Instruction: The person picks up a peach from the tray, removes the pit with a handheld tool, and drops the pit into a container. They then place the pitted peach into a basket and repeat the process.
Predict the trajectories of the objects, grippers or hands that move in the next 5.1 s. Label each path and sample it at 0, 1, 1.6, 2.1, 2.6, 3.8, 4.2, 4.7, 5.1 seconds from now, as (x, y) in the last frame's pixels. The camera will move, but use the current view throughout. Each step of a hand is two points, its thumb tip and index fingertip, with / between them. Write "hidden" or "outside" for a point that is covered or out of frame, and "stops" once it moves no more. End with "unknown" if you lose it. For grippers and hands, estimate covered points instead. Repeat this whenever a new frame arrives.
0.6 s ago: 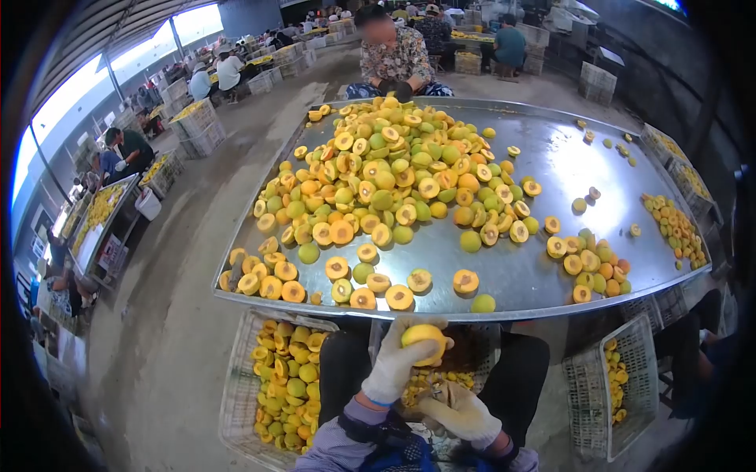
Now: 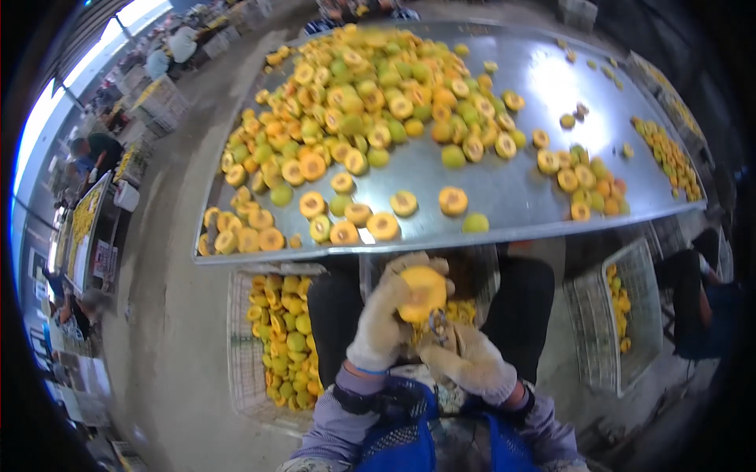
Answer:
yellow-green peach half: (421, 293) (429, 313) (432, 314) (439, 298) (447, 308) hidden hidden hidden hidden
metal pitting tool: (438, 327) (433, 331) (445, 337) (451, 331) hidden (434, 330) (436, 322) (456, 296) (434, 318)
orange peach half: (344, 234) (344, 234) (344, 234) (344, 234) (344, 234) (344, 234) (362, 219) (442, 296) (418, 301)
left hand: (406, 281)/(423, 260) (401, 276)/(440, 286) (437, 321)/(447, 278) (461, 288)/(468, 289) (462, 302)/(460, 282) (334, 258)/(321, 245) (371, 221)/(362, 212) (436, 271)/(453, 261) (393, 268)/(429, 264)
right hand: (426, 353)/(433, 361) (428, 357)/(436, 339) (433, 358)/(440, 367) (435, 356)/(437, 373) (435, 357)/(429, 364) (429, 352)/(432, 360) (429, 351)/(428, 357) (440, 322)/(442, 336) (427, 338)/(434, 346)

